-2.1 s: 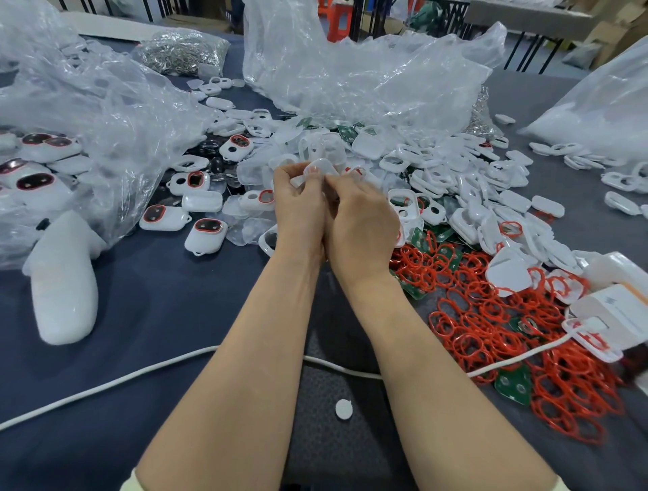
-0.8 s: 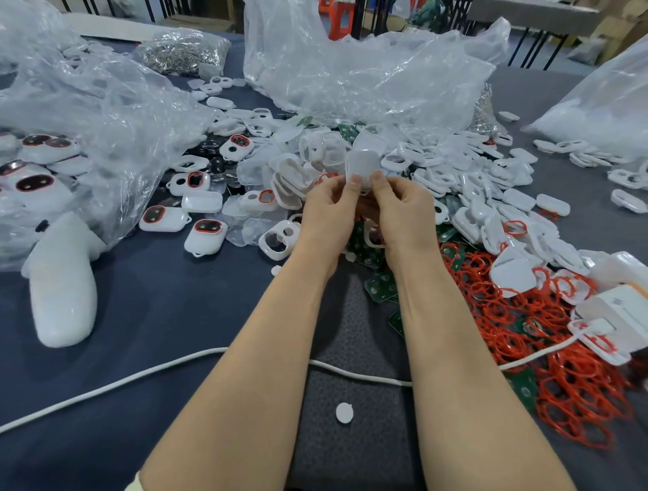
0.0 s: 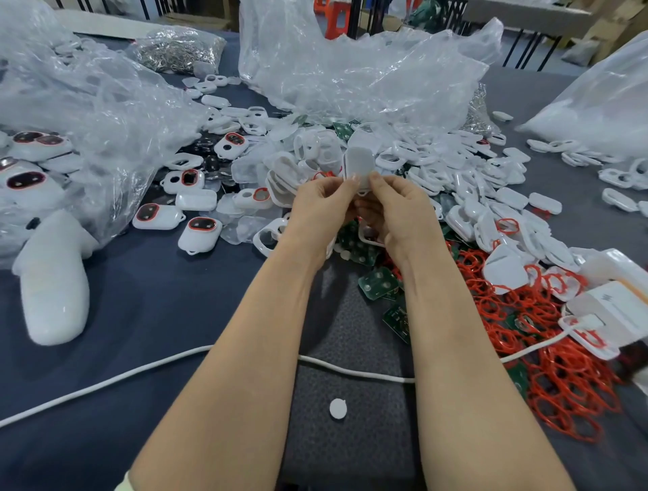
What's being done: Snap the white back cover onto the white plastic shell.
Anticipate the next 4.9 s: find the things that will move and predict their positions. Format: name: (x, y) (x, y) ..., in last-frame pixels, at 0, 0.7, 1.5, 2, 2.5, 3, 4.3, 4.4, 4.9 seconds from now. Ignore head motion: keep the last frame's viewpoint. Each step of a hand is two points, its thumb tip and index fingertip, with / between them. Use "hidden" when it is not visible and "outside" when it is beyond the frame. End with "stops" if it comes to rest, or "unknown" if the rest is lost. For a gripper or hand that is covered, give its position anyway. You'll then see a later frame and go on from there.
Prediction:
white plastic shell with green circuit board and red-rimmed black face: (356, 174) (338, 179) (339, 179) (342, 181) (343, 184) (344, 180) (334, 178) (334, 176) (340, 172)
white back cover: (358, 166) (345, 172) (383, 162) (375, 159) (376, 160) (375, 160) hidden hidden hidden
left hand: (357, 180)/(369, 189) (334, 185)/(354, 182) (331, 179)/(340, 182) (337, 181)/(342, 181) (341, 180)/(344, 177) (341, 177)/(345, 169) (335, 178)/(339, 169) (339, 177)/(342, 167) (333, 177)/(341, 163)
right hand: (369, 173)/(358, 184) (347, 178)/(354, 162) (381, 165)/(389, 158) (374, 162)/(381, 156) (372, 166)/(382, 157) (372, 167)/(381, 158) (359, 171)/(353, 167) (351, 173)/(349, 167) (349, 176)/(353, 164)

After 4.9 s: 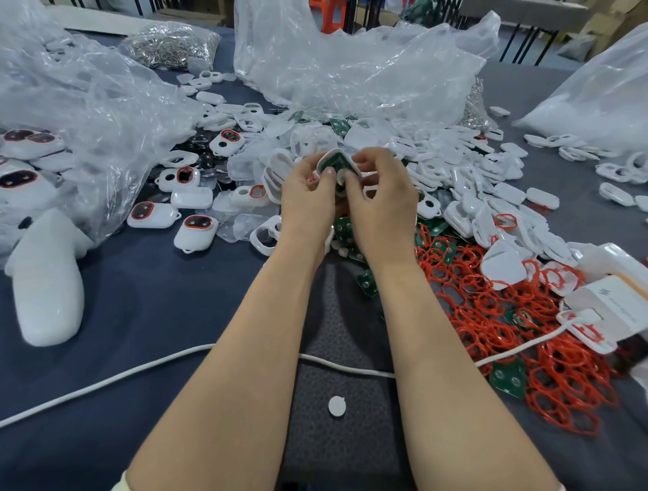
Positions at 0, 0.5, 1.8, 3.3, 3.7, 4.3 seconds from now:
white plastic shell with green circuit board and red-rimmed black face: (337, 168) (329, 169) (329, 175) (316, 172) stops
white back cover: hidden hidden (371, 190) (360, 184) (361, 182) (336, 161)
left hand: (330, 174)/(338, 159) (323, 178)/(335, 160) (328, 173)/(328, 157) (314, 167)/(310, 153) (315, 168)/(310, 153) (299, 162)/(312, 153)
right hand: (347, 172)/(351, 160) (340, 175)/(342, 176) (411, 168)/(399, 156) (351, 185)/(379, 178) (354, 192)/(376, 175) (328, 178)/(349, 153)

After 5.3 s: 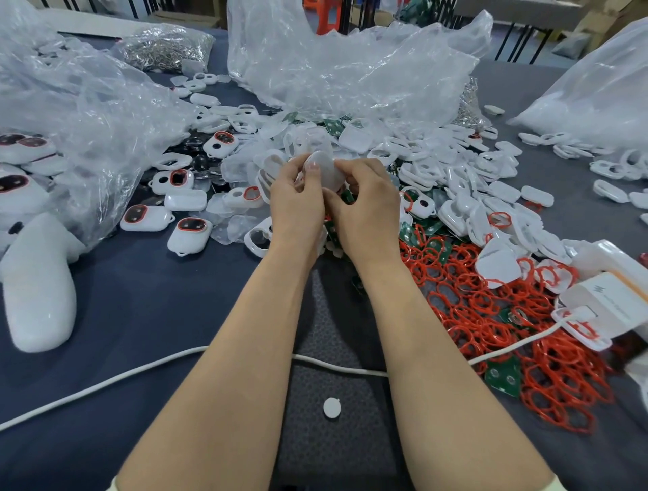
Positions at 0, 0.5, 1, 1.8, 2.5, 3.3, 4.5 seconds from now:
white plastic shell with green circuit board and red-rimmed black face: (318, 175) (320, 175) (322, 175) (317, 177) (329, 175) (335, 168) (339, 166)
white back cover: (325, 170) (327, 172) (329, 172) (323, 173) (334, 171) (338, 163) (339, 159)
left hand: (312, 164)/(317, 155) (317, 163)/(320, 155) (307, 164)/(327, 157) (317, 167)/(323, 158) (323, 164)/(331, 158) (330, 179)/(332, 154) (330, 172)/(336, 167)
right hand: (320, 184)/(335, 161) (322, 185)/(337, 164) (324, 185)/(341, 162) (319, 183)/(334, 164) (350, 176)/(349, 177) (338, 176)/(335, 163) (355, 172)/(346, 168)

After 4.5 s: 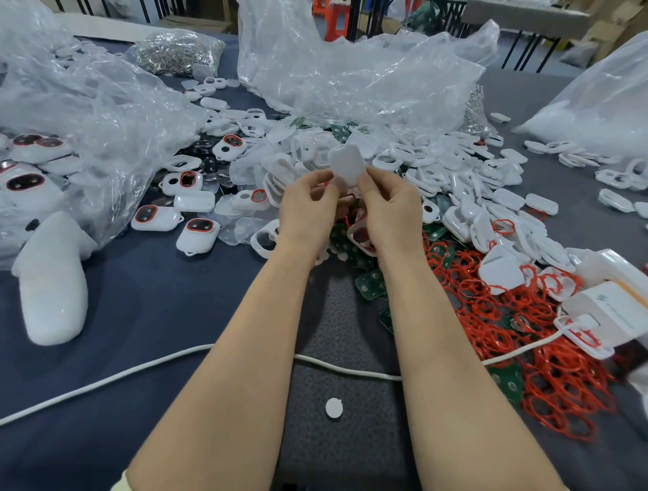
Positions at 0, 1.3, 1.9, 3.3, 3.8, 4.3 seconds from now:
white plastic shell with green circuit board and red-rimmed black face: (346, 171) (352, 175) (352, 180) (345, 175) (346, 180) (351, 190)
left hand: (337, 177)/(343, 172) (352, 174)/(348, 169) (337, 168)/(344, 173) (329, 167)/(343, 167) (325, 158)/(342, 169) (332, 165)/(360, 189)
right hand: (362, 177)/(353, 173) (356, 179)/(348, 178) (363, 175)/(356, 178) (353, 171)/(338, 192) (379, 144)/(350, 198) (364, 157)/(340, 199)

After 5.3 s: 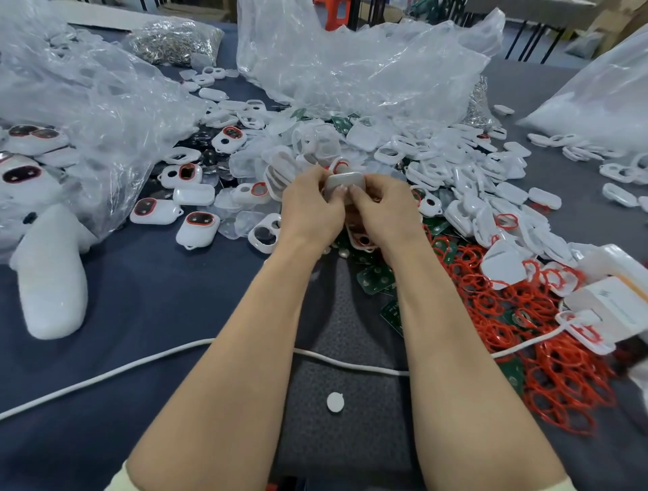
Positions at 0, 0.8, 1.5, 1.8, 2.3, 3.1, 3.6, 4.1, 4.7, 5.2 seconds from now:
white plastic shell with green circuit board and red-rimmed black face: (344, 188) (350, 177) (365, 165) (363, 166) (363, 169) (350, 170) (350, 169) (338, 168) (361, 160) (356, 175)
white back cover: (344, 181) (352, 171) hidden hidden hidden hidden hidden hidden hidden hidden
left hand: (339, 184)/(338, 187) (337, 181)/(336, 178) (348, 170)/(354, 159) (348, 174)/(350, 163) (349, 171)/(348, 168) (341, 162)/(342, 165) (343, 161)/(343, 164) (333, 144)/(342, 162) (357, 163)/(364, 176) (339, 147)/(348, 198)
right hand: (352, 188)/(344, 179) (353, 172)/(349, 178) (354, 173)/(359, 163) (352, 173)/(357, 162) (356, 172)/(359, 167) (354, 166)/(347, 177) (356, 164)/(345, 169) (339, 183)/(333, 183) (384, 158)/(357, 182) (372, 148)/(347, 193)

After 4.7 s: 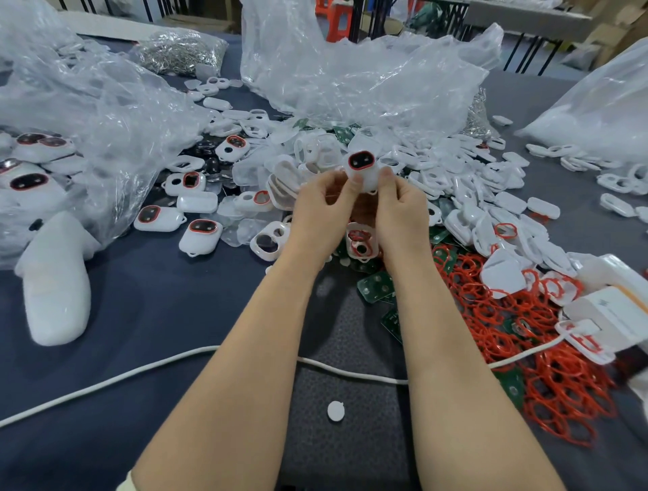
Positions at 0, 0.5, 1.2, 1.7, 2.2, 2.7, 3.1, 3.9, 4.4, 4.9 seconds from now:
white plastic shell with green circuit board and red-rimmed black face: (361, 169) (357, 184) (352, 174) (350, 180) (355, 183) (353, 179) (351, 173) (339, 176) (344, 177) (345, 181)
left hand: (358, 172)/(365, 185) (340, 157)/(349, 207) (332, 159)/(334, 173) (340, 171)/(343, 176) (346, 172)/(345, 178) (343, 170)/(342, 176) (342, 177)/(344, 171) (340, 170)/(337, 169) (343, 168)/(343, 169) (323, 168)/(345, 172)
right hand: (384, 168)/(357, 190) (373, 158)/(347, 202) (345, 179)/(345, 177) (344, 181)/(349, 184) (351, 198)/(344, 190) (349, 192)/(341, 186) (349, 188)/(341, 185) (343, 198)/(332, 181) (344, 196)/(340, 184) (346, 195)/(341, 180)

